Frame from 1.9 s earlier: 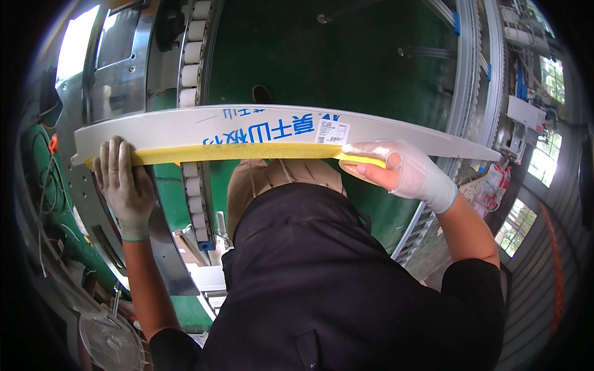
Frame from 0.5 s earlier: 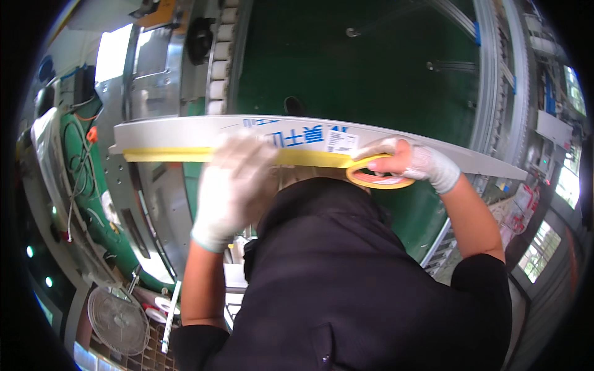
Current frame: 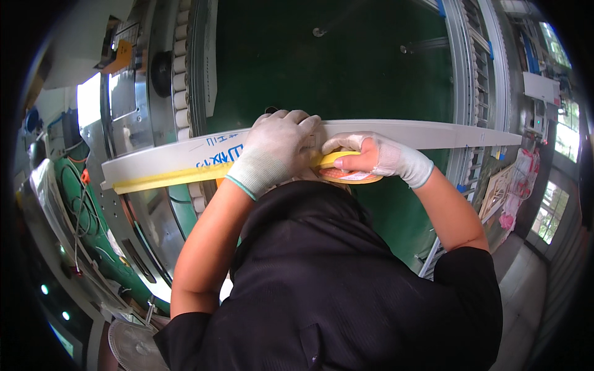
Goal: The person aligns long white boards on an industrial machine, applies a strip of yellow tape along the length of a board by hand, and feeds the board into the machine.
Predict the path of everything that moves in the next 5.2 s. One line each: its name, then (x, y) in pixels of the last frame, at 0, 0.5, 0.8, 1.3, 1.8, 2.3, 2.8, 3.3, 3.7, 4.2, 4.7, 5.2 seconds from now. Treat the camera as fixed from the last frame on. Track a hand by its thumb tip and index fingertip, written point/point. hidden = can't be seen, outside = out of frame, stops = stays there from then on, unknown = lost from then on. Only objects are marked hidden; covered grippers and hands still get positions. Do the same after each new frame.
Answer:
yellow tape roll: (348, 169) (326, 168) (333, 172) (344, 178) (341, 199) (353, 120) (199, 213) (160, 246) stops
notched white board with blue lettering and label: (314, 137) (326, 134) (329, 136) (328, 137) (329, 133) (274, 133) (200, 158) (256, 126) (240, 137) (241, 132) (252, 87) (252, 80)
long white board: (487, 137) (487, 137) (487, 137) (487, 137) (487, 137) (487, 137) (487, 137) (487, 137) (487, 137) (238, 151) (236, 140) (239, 136)
left hand: (310, 151)/(312, 119) (312, 150)/(309, 125) (313, 146)/(311, 127) (322, 160)/(310, 128) (316, 141)/(312, 119) (244, 132)/(230, 103) (166, 216)/(177, 184) (162, 223)/(142, 223) (181, 176)/(154, 170) (184, 172)/(158, 162) (182, 176)/(153, 162) (174, 166)/(143, 163)
right hand: (336, 164)/(323, 154) (335, 178)/(334, 164) (334, 180)/(334, 175) (337, 154)/(335, 158) (346, 177)/(338, 179) (364, 112)/(358, 90) (220, 190)/(196, 169) (272, 120)/(278, 117) (223, 142)/(221, 122) (207, 139)/(214, 127) (226, 84)/(240, 88) (229, 73)/(244, 74)

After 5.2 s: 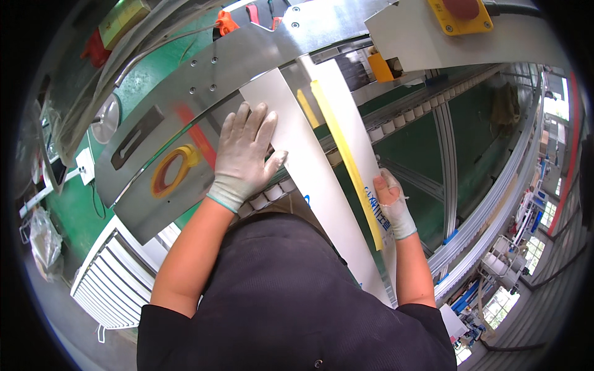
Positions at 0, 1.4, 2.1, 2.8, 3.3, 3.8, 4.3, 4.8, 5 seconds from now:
notched white board with blue lettering and label: (368, 185) (353, 201) (355, 201) (353, 199) (352, 201) (345, 200) (342, 199) (337, 196) (337, 192)
long white board: (329, 202) (326, 202) (327, 211) (325, 209) (321, 214) stops
left hand: (279, 152)/(271, 113) (271, 121)/(286, 101) (289, 157)/(309, 135) (284, 148)/(302, 129) (288, 148)/(302, 117) (287, 125)/(292, 87) (292, 127)/(302, 96) (289, 131)/(307, 102) (289, 128)/(305, 101)
right hand: (375, 175)/(370, 179) (356, 180)/(352, 188) (357, 179)/(353, 188) (356, 178)/(354, 187) (356, 177)/(354, 189) (353, 174)/(353, 188) (352, 172)/(352, 187) (349, 168)/(351, 182) (344, 157)/(349, 171)

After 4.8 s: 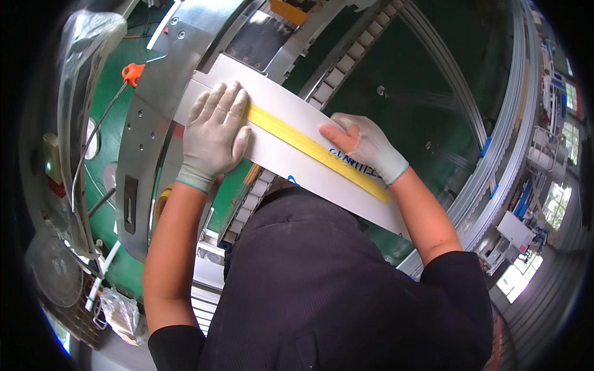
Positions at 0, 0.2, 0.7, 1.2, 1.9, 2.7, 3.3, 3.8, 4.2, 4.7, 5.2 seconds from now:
notched white board with blue lettering and label: (338, 154) (335, 150) (346, 149) (346, 149) (349, 147) (348, 149) (343, 147) (346, 140) (348, 146) (347, 142) (354, 130)
long white board: (321, 178) (321, 178) (321, 178) (321, 178) (321, 178) (339, 187) (319, 172) (330, 168) (329, 170) (330, 166) (337, 157)
left hand: (242, 125)/(241, 88) (240, 122)/(239, 89) (232, 122)/(239, 87) (225, 117)/(233, 83) (226, 114)/(234, 80) (337, 189)/(340, 149) (247, 108)/(225, 70) (254, 109)/(234, 84) (253, 154)/(248, 147) (257, 139)/(268, 158) (265, 127)/(277, 147)
right hand: (322, 128)/(338, 137) (309, 119)/(329, 128) (271, 164)/(264, 120) (364, 222)/(369, 193) (366, 181)/(369, 163) (364, 182)/(360, 164) (355, 171)/(350, 154) (350, 158)/(351, 146) (341, 152)/(342, 145) (344, 143)/(349, 144) (352, 130)/(353, 135)

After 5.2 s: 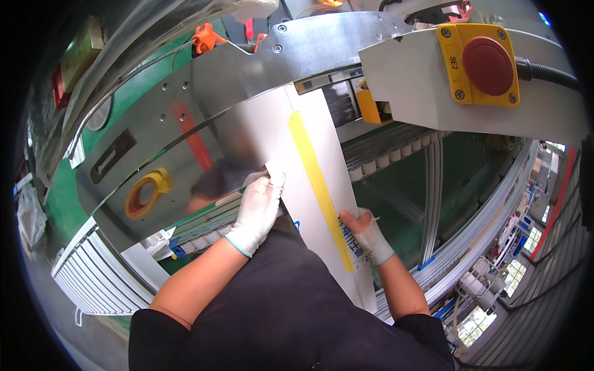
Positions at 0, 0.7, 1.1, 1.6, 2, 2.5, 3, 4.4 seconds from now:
notched white board with blue lettering and label: (342, 215) (352, 210) (352, 211) (354, 211) (359, 207) (375, 197) (408, 184) (487, 155)
long white board: (316, 227) (327, 222) (328, 220) (330, 220) (338, 216) (356, 206) (390, 191) (477, 166)
left hand: (280, 174)/(275, 194) (295, 167)/(286, 187) (299, 165)/(288, 185) (301, 165)/(289, 185) (312, 158)/(302, 179) (338, 145)/(328, 165) (378, 133)/(374, 119) (346, 144)/(355, 115)
right hand: (339, 214)/(335, 215) (349, 207)/(344, 210) (351, 209)/(350, 211) (352, 207)/(350, 211) (360, 202)/(357, 208) (378, 190)/(373, 193) (414, 166)/(410, 171) (435, 99)/(446, 95)

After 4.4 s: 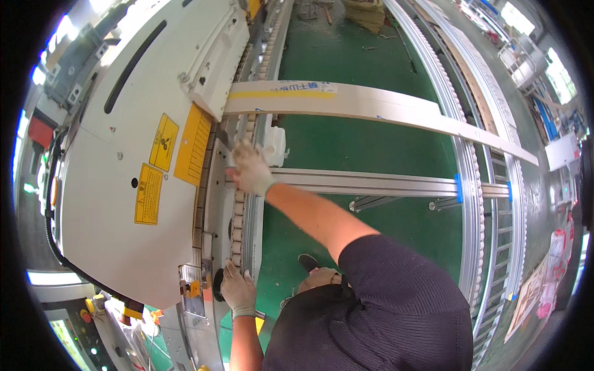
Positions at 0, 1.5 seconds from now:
left hand: (246, 276)/(225, 263) (246, 331)/(228, 327)
right hand: (228, 178)/(232, 155) (290, 290)/(297, 284)

